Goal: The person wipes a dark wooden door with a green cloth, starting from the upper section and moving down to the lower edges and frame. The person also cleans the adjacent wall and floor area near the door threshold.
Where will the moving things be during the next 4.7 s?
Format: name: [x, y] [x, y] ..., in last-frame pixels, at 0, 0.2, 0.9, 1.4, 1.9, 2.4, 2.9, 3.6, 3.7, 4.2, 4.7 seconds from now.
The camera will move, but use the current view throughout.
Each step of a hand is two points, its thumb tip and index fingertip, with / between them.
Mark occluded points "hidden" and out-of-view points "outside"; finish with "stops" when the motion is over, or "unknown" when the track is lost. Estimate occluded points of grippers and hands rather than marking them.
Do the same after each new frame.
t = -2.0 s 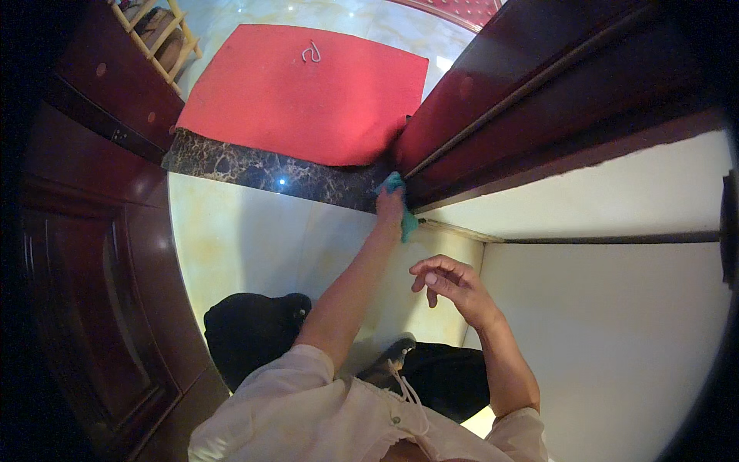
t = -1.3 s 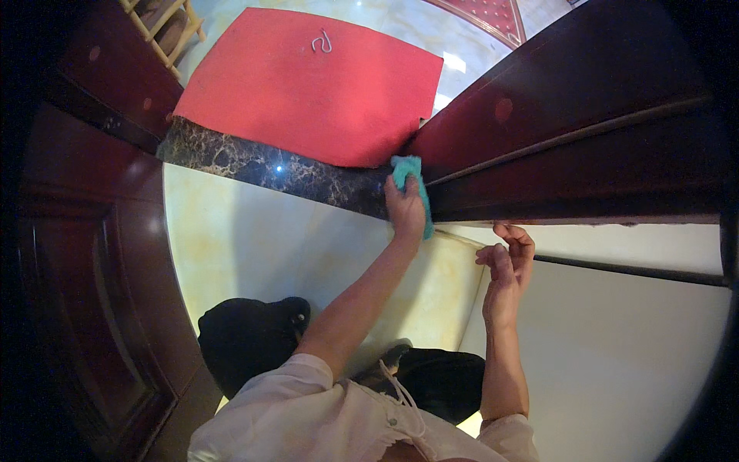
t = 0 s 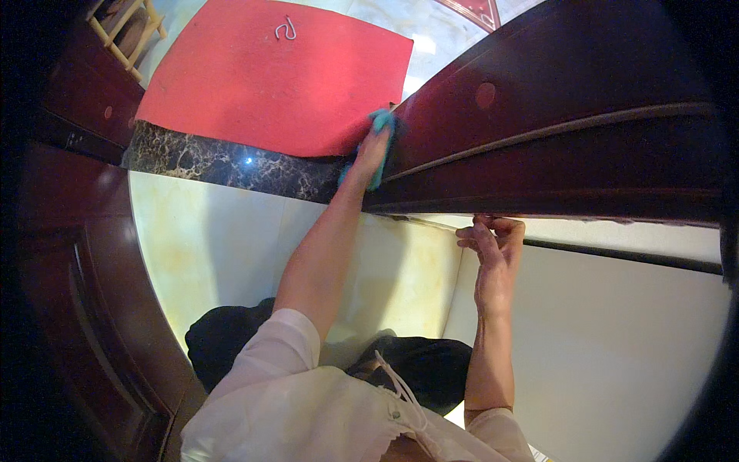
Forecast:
green cleaning cloth: [380, 129] [372, 183] [370, 211] [426, 212] [377, 210] [487, 233] [419, 293] [439, 226] [431, 223] [408, 239] [366, 230]
left hand: [386, 122]/[382, 120] [372, 167]/[364, 165] [363, 195]/[361, 196] [417, 201]/[417, 198] [357, 201]/[357, 200] [485, 214]/[485, 211] [437, 269]/[423, 269] [369, 251]/[367, 251] [366, 250]/[364, 250] [373, 232]/[374, 224] [350, 239]/[351, 239]
right hand: [480, 221]/[488, 218] [484, 224]/[491, 220] [486, 239]/[486, 222] [494, 247]/[493, 232] [514, 261]/[512, 249] [534, 270]/[532, 255] [436, 294]/[434, 272] [444, 223]/[458, 228] [438, 220]/[451, 226] [421, 234]/[428, 234] [372, 232]/[387, 218]

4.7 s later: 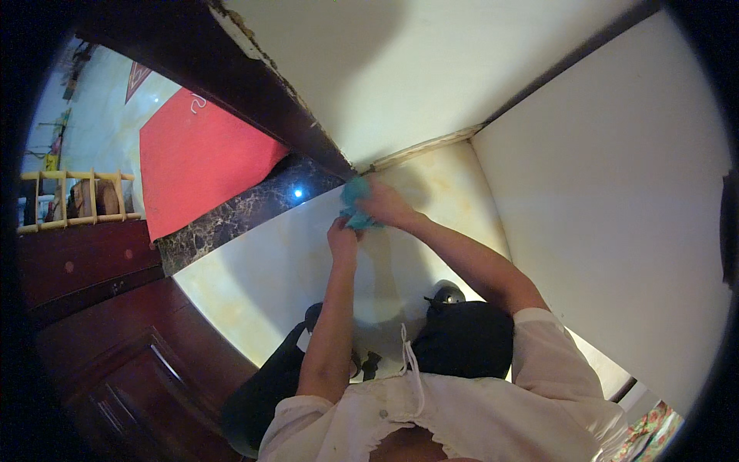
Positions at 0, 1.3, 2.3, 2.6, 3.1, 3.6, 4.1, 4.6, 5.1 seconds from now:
green cleaning cloth: [356, 201] [438, 170] [361, 230] [396, 248] [334, 213] [238, 242] [382, 262] [402, 277] [366, 262]
red doormat: [200, 156] [200, 156] [200, 156] [200, 156] [200, 156] [200, 156] [200, 156] [206, 142] [195, 148]
left hand: [352, 218]/[354, 216] [363, 234]/[358, 226] [360, 235]/[335, 227] [402, 265]/[410, 245] [336, 226]/[330, 210] [262, 236]/[260, 227] [360, 247]/[352, 232] [280, 156]/[275, 150] [370, 256]/[366, 229]
right hand: [361, 200]/[372, 177] [448, 169]/[462, 158] [365, 249]/[363, 223] [430, 260]/[427, 240] [442, 285]/[438, 280] [448, 256]/[443, 253] [381, 263]/[373, 237] [402, 278]/[401, 253] [381, 252]/[379, 234]

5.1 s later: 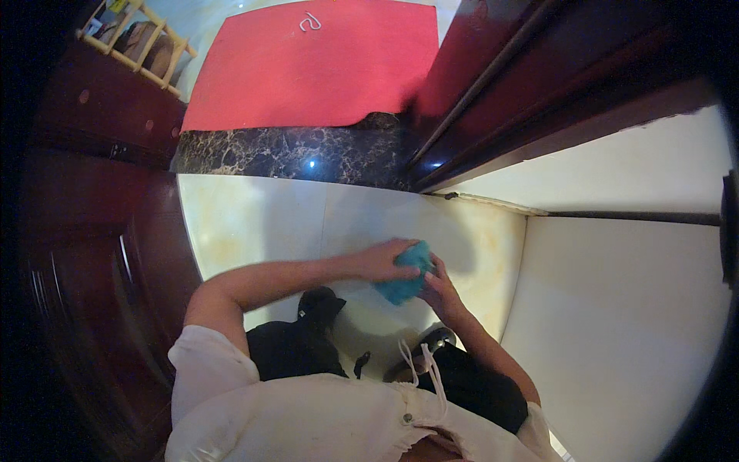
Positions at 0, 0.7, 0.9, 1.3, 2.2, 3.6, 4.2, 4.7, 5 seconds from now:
green cleaning cloth: [405, 275] [404, 160] [403, 99] [409, 168] [399, 226] [437, 272] [383, 238] [413, 230] [518, 238]
left hand: [415, 273]/[419, 246] [412, 133]/[405, 135] [406, 84]/[391, 85] [411, 157]/[413, 156] [399, 211]/[396, 208] [436, 259]/[435, 264] [399, 257]/[398, 262] [398, 266]/[392, 268] [381, 272]/[376, 277]
right hand: [429, 274]/[425, 255] [428, 283]/[422, 276] [434, 286]/[427, 280] [428, 284]/[422, 279] [420, 282]/[414, 277] [434, 272]/[452, 247] [402, 252]/[403, 223] [432, 238]/[430, 220] [513, 249]/[530, 240]

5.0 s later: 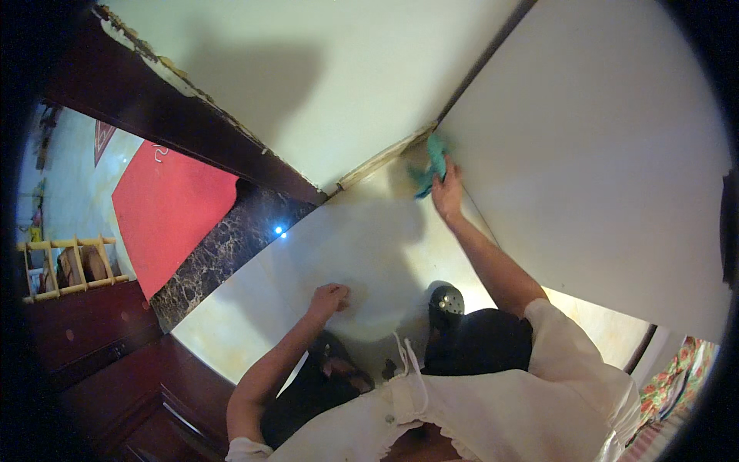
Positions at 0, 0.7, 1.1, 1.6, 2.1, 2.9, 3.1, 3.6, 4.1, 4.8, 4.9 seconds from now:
green cleaning cloth: [432, 164] [504, 274] [414, 269] [362, 259] [288, 298] [316, 360] [310, 372] [241, 419] outside outside outside
dark wooden door: [150, 410] [150, 410] [150, 410] [150, 410] [150, 410] outside outside outside outside outside outside
left hand: [346, 287]/[348, 292] [344, 291]/[347, 294] [352, 288]/[352, 288] [344, 265]/[336, 253] [307, 308]/[304, 305] outside outside outside outside stops
right hand: [436, 177]/[445, 156] [496, 290]/[499, 283] [421, 280]/[414, 267] [398, 237]/[380, 243] [257, 264]/[260, 276] [298, 359]/[301, 358] [293, 373]/[298, 370] [215, 419]/[224, 410] outside outside outside

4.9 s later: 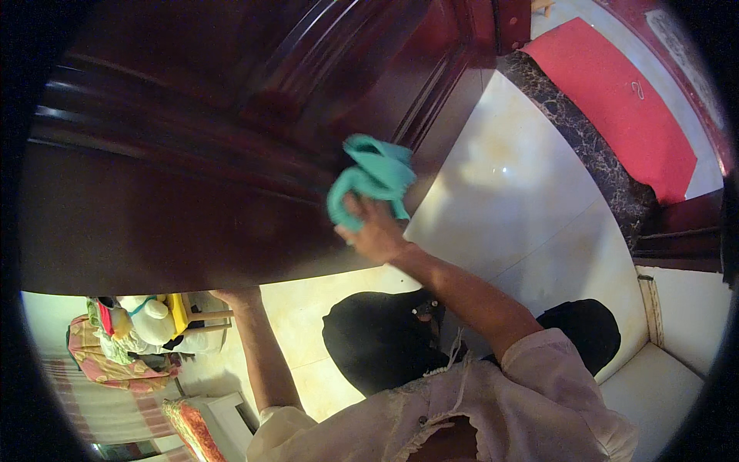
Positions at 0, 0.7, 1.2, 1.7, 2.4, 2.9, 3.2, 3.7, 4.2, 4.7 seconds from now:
green cleaning cloth: [373, 179] [393, 257] [327, 178] [332, 175] [362, 214] [362, 205] [366, 205] [364, 212] [382, 224] [390, 244]
dark wooden door: [242, 121] [250, 149] [242, 122] [262, 130] [285, 115] [272, 102] [273, 105] [244, 76] [219, 97] [234, 80]
left hand: [198, 276]/[206, 238] [202, 286]/[210, 247] [205, 265]/[211, 234] [213, 264]/[214, 235] [212, 247]/[214, 229] [218, 248]/[223, 225] [221, 251]/[230, 224] [247, 242]/[262, 215] [253, 224]/[274, 211] [227, 225]/[273, 195]
right hand: [336, 238]/[333, 198] [385, 237]/[372, 246] [344, 156]/[323, 152] [319, 236]/[304, 199] [344, 256]/[334, 229] [341, 249]/[329, 221] [346, 250]/[336, 221] [352, 245]/[345, 222] [387, 211]/[386, 205] [386, 220]/[392, 214]

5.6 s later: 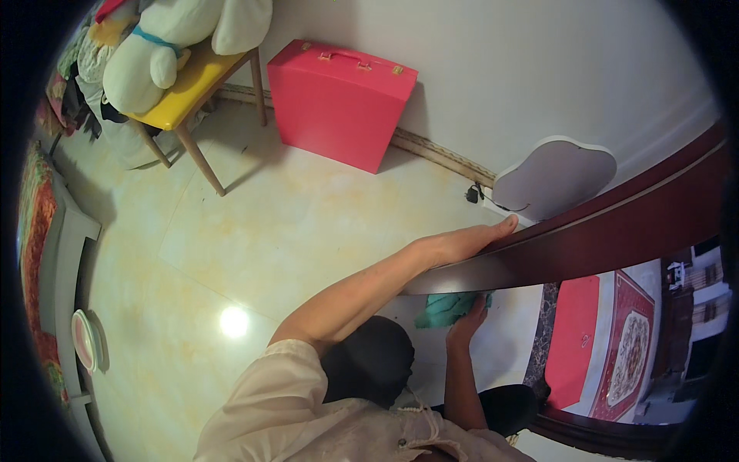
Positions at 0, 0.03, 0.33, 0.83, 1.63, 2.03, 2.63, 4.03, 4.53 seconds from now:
green cleaning cloth: [448, 308] [448, 309] [448, 308] [439, 310] [437, 320] [440, 329] [439, 334] [514, 446] [527, 442]
dark wooden door: [600, 231] [600, 231] [598, 232] [597, 234] [606, 255] [608, 265] [613, 271] [632, 372] [623, 390]
left hand: [517, 218]/[523, 248] [518, 218]/[523, 248] [515, 218]/[522, 248] [516, 218]/[525, 248] [518, 237]/[523, 247] [519, 249]/[530, 251] [527, 250]/[531, 255] [512, 453]/[537, 432] [534, 455]/[551, 433]
right hand: [483, 295]/[475, 288] [483, 295]/[475, 288] [484, 295]/[475, 287] [473, 299]/[465, 293] [466, 304]/[464, 301] [457, 323]/[462, 311] [467, 324]/[472, 314] [546, 430]/[544, 417] [543, 442]/[542, 432]

